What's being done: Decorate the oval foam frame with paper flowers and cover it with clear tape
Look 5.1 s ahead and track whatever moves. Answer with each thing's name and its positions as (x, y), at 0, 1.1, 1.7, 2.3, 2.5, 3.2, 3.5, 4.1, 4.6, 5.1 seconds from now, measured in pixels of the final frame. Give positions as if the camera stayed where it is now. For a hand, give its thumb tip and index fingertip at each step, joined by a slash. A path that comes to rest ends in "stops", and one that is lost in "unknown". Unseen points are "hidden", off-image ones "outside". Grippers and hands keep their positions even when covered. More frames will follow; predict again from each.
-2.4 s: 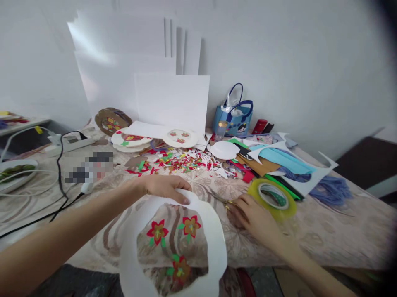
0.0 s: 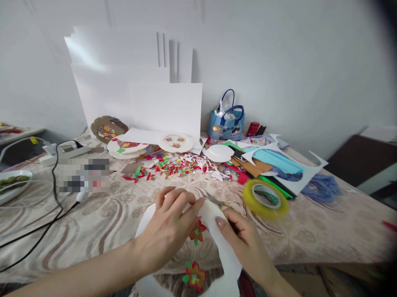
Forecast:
white foam frame with red paper flowers: (188, 256) (184, 260) (182, 260) (180, 258) (179, 257) (180, 241) (178, 243) (182, 237) (185, 228) (190, 231)
left hand: (194, 214)/(207, 203) (201, 211)/(208, 211) (185, 191)/(191, 200) (186, 203)/(193, 208) (184, 200)/(189, 205) (177, 186)/(180, 188) (177, 188)/(181, 190) (174, 186)/(175, 187) (161, 190)/(164, 189) (158, 196)/(160, 190)
right hand: (218, 218)/(221, 232) (212, 221)/(221, 237) (211, 217)/(222, 231) (208, 213)/(216, 227) (210, 205)/(211, 221) (220, 201)/(220, 213) (218, 204)/(221, 216) (222, 203)/(219, 213) (225, 216)/(226, 226) (229, 211)/(228, 215)

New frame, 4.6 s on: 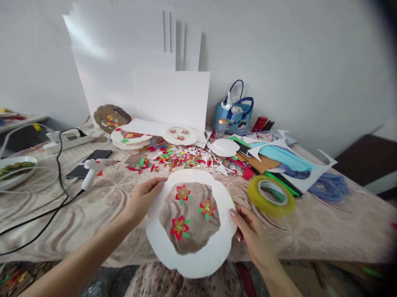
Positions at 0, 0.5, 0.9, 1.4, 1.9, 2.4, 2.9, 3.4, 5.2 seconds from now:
white foam frame with red paper flowers: (190, 220) (196, 224) (202, 223) (201, 226) (200, 227) (197, 238) (191, 237) (190, 236) (181, 209)
left hand: (167, 182)/(169, 181) (164, 187)/(165, 181) (163, 179)/(166, 173) (165, 194)/(166, 198) (160, 193)/(163, 202) (156, 195)/(163, 201) (174, 200)/(172, 200) (174, 195)/(173, 196) (139, 201)/(140, 199)
right hand: (232, 210)/(232, 220) (236, 206)/(234, 209) (241, 203)/(241, 209) (241, 209)/(241, 214) (240, 211)/(236, 214) (234, 211)/(233, 217) (231, 205)/(227, 209) (203, 223)/(193, 201) unknown

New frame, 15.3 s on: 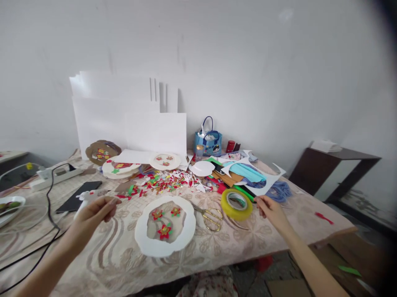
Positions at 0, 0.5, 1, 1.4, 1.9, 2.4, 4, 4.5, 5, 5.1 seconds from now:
yellowish roll of clear tape: (236, 205) (236, 205) (236, 205) (236, 205) (236, 205) (236, 205) (236, 205) (237, 204) (242, 199) (237, 205)
left hand: (119, 203)/(119, 210) (129, 211)/(128, 224) (131, 211)/(130, 224) (131, 212)/(130, 224) (131, 213)/(131, 224) (119, 224)/(120, 239) (168, 296)/(187, 272) (180, 286)/(198, 283) (192, 274)/(200, 265) (193, 266)/(200, 258)
right hand: (258, 198)/(257, 201) (261, 204)/(260, 209) (258, 204)/(257, 209) (256, 204)/(256, 209) (258, 204)/(256, 208) (265, 211)/(262, 215) (239, 238)/(237, 237) (242, 202)/(248, 203) (247, 206)/(247, 204) (241, 211)/(239, 210)

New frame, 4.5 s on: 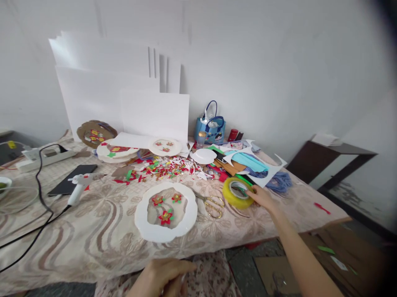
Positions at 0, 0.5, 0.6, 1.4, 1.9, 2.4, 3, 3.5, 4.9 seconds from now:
yellowish roll of clear tape: (239, 193) (247, 189) (242, 195) (216, 210) (215, 213) (214, 215) (215, 221) (214, 222) (206, 223)
left hand: (184, 276)/(204, 272) (196, 263)/(204, 253) (198, 255)/(204, 247) (193, 224)/(196, 218) (188, 219)/(191, 223) (184, 221)/(189, 227) (187, 225)/(188, 235) (186, 231)/(189, 238) (187, 232)/(186, 240)
right hand: (245, 191)/(250, 192) (252, 195)/(251, 193) (246, 201)/(243, 199) (220, 215)/(221, 209) (221, 217)/(222, 209) (219, 219)/(221, 212) (221, 223)/(225, 210) (219, 225)/(222, 212) (214, 228)/(212, 223)

